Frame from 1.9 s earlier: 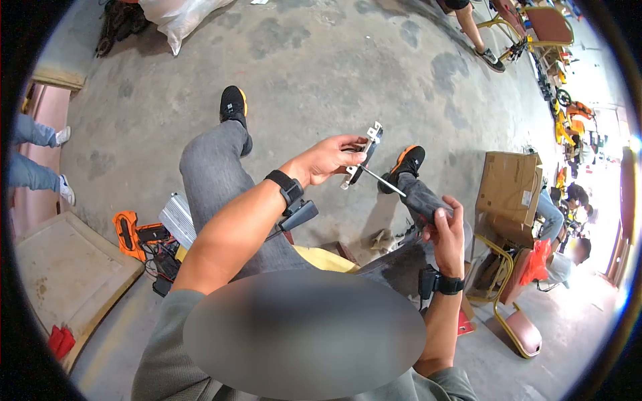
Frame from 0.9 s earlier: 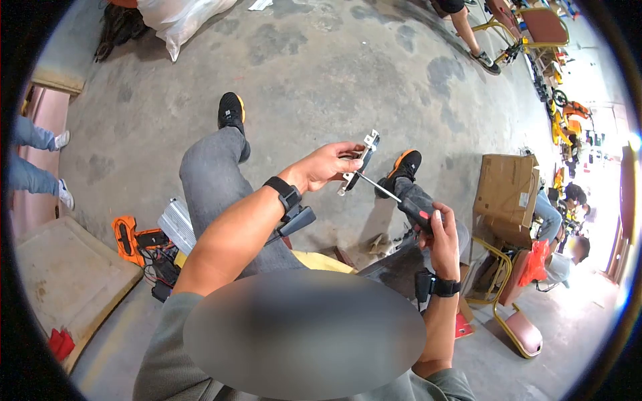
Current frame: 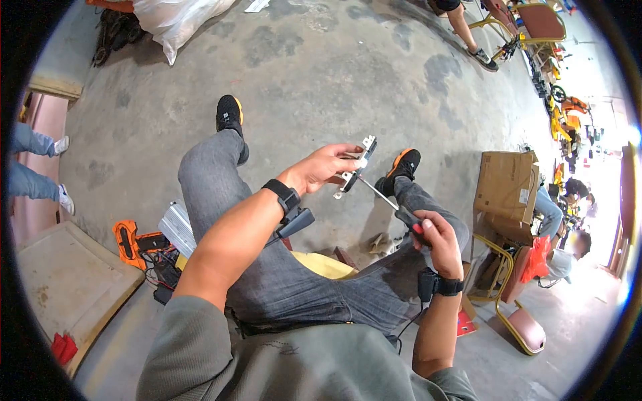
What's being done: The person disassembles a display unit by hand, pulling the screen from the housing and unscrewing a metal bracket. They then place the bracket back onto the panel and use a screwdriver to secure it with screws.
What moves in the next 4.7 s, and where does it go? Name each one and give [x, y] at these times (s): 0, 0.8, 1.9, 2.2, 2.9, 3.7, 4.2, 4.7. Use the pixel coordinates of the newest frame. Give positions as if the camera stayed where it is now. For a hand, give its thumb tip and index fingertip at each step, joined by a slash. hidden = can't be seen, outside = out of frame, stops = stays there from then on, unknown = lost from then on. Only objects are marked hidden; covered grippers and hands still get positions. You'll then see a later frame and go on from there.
black oval display unit with metal bracket: [358, 167] [364, 187] [328, 121] [327, 114] [325, 121] [347, 143] stops
black and red screwdriver: [404, 215] [403, 183] [376, 177] [365, 170] [365, 164] [395, 186] stops
left hand: [360, 162]/[364, 154] [360, 142]/[365, 166] [337, 107]/[340, 108] [335, 105]/[337, 103] [333, 119]/[338, 116] [358, 133]/[362, 139] [361, 136]/[361, 139] [362, 142]/[362, 143]
right hand: [424, 221]/[420, 212] [381, 194]/[382, 182] [375, 176]/[374, 185] [365, 170]/[363, 179] [367, 166]/[364, 173] [402, 201]/[398, 187] [401, 205]/[397, 191] [403, 205]/[399, 193]

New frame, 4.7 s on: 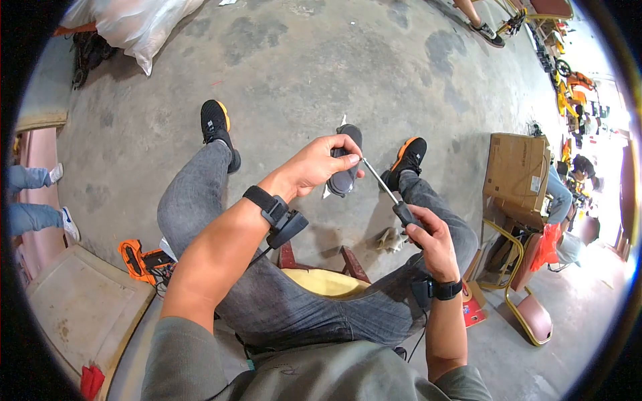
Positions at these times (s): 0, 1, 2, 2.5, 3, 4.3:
black oval display unit with metal bracket: [345, 160] [342, 163] [346, 151] [350, 153] [354, 154] [358, 152]
black and red screwdriver: [402, 211] [412, 207] [439, 199] [441, 192] [434, 187] [426, 186]
left hand: [358, 159]/[359, 160] [357, 162]/[356, 164] [349, 147]/[361, 131] [363, 151]/[366, 127] [365, 159]/[370, 125] [349, 176]/[368, 129]
right hand: [409, 228]/[404, 212] [420, 226]/[431, 207] [453, 224]/[464, 210] [453, 219]/[466, 205] [445, 213]/[460, 199] [441, 209]/[458, 190]

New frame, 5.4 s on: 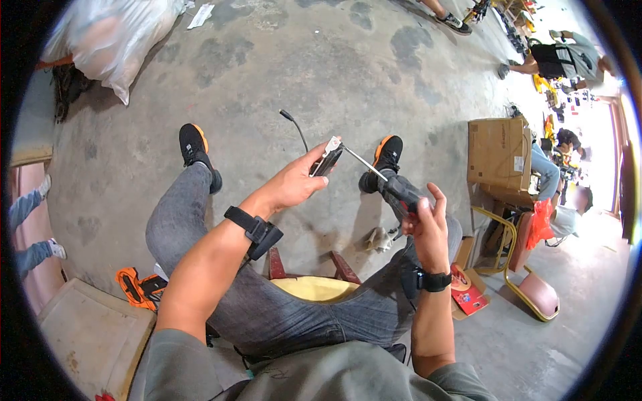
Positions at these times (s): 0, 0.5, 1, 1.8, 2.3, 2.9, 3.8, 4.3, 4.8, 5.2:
black oval display unit with metal bracket: [327, 160] [327, 160] [326, 159] [327, 159] [326, 159] [281, 140] [256, 139] [260, 135] [296, 153] [314, 159]
black and red screwdriver: [395, 187] [396, 189] [393, 188] [391, 188] [390, 191] [380, 183] [335, 165] [337, 165] [379, 192] [386, 208]
left hand: [324, 183]/[337, 141] [325, 181]/[337, 139] [323, 181]/[336, 138] [323, 181]/[334, 139] [323, 181]/[335, 139] [284, 133]/[287, 123] [265, 139]/[272, 131] [273, 142]/[277, 141] [304, 170]/[310, 157] [321, 181]/[329, 170]
right hand: [419, 203]/[425, 187] [419, 202]/[423, 189] [410, 207]/[427, 185] [415, 201]/[420, 189] [410, 204]/[414, 191] [396, 190]/[387, 190] [336, 166]/[340, 167] [338, 168]/[343, 168] [397, 202]/[392, 190] [407, 220]/[400, 208]

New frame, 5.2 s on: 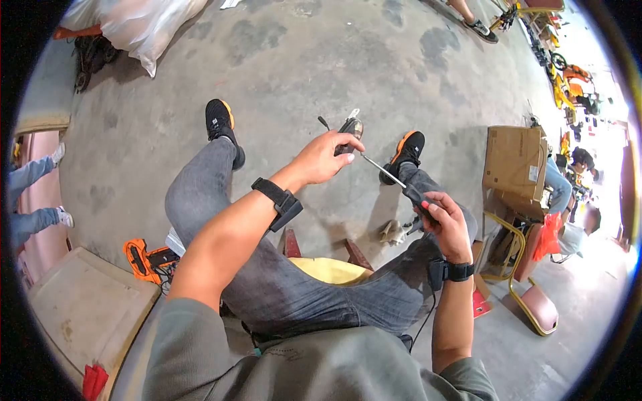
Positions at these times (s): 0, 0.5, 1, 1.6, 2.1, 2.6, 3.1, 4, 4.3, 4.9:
black oval display unit with metal bracket: [348, 138] [347, 138] [344, 152] [347, 154] [349, 154] [349, 149] [351, 147] [359, 149] stops
black and red screwdriver: [412, 193] [409, 194] [409, 197] [410, 197] [412, 196] [414, 194] [426, 182] [430, 173] stops
left hand: [353, 161]/[362, 151] [355, 157]/[354, 152] [358, 152]/[351, 162] [356, 155]/[356, 158] [359, 154]/[358, 157] [360, 153]/[360, 155] [362, 151]/[367, 146] [361, 161]/[364, 130] stops
right hand: [431, 206]/[424, 195] [427, 206]/[422, 196] [427, 208]/[422, 199] [428, 209]/[424, 199] [429, 208]/[424, 198] [430, 209]/[432, 199] [447, 199]/[453, 190] [443, 196]/[455, 183] stops

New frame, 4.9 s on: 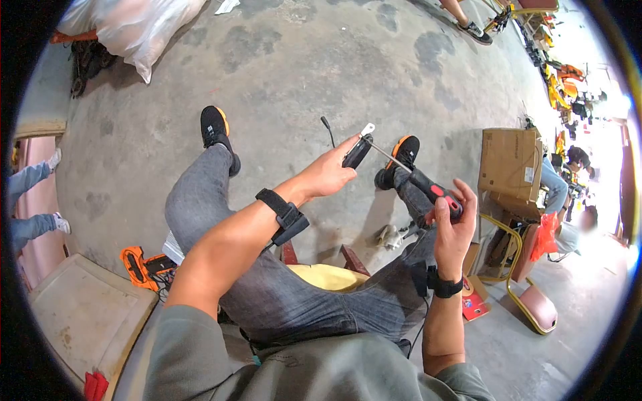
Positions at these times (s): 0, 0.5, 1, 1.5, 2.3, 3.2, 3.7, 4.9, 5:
black and red screwdriver: [421, 181] [418, 185] [418, 188] [414, 189] stops
left hand: [355, 173]/[359, 135] [347, 178]/[358, 133] [349, 180]/[360, 137] [347, 183]/[357, 140] [347, 185]/[358, 140] [346, 182]/[358, 139] stops
right hand: [436, 203]/[448, 187] [435, 205]/[453, 185] [439, 205]/[446, 191] [438, 205]/[448, 188] [427, 210]/[437, 195] [428, 214]/[444, 194] [426, 214]/[439, 197] [420, 213]/[426, 207] [421, 212]/[429, 203]

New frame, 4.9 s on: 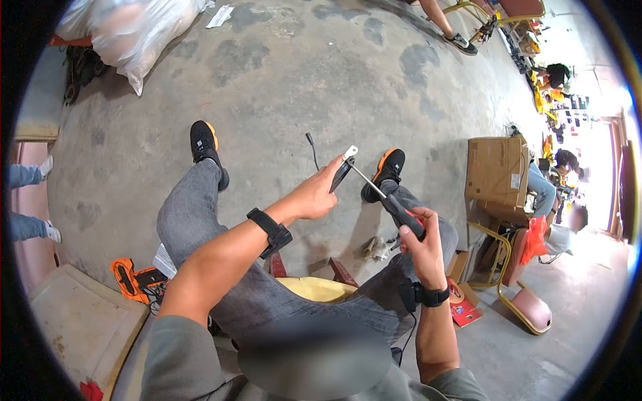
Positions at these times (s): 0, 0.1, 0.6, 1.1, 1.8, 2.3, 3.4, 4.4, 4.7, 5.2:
black oval display unit with metal bracket: [341, 174] [341, 175] [341, 177] [322, 154] [272, 137] [277, 142] [321, 163] stops
black and red screwdriver: [393, 207] [394, 205] [397, 205] [398, 204] [339, 172] [338, 169] [378, 211] [384, 216] stops
left hand: [331, 195]/[341, 153] [330, 194]/[343, 152] [332, 196]/[341, 157] [314, 175]/[313, 146] [279, 147]/[287, 142] [288, 153]/[289, 156] [329, 166]/[332, 164] [332, 174]/[331, 174] [332, 175]/[332, 175] [331, 181]/[330, 180]
right hand: [404, 225]/[409, 218] [405, 224]/[413, 215] [408, 223]/[419, 207] [406, 215]/[405, 211] [340, 174]/[347, 176] [340, 171]/[347, 174] [389, 228]/[387, 217] [394, 233]/[394, 221] [393, 233]/[394, 222] [399, 231]/[401, 218]

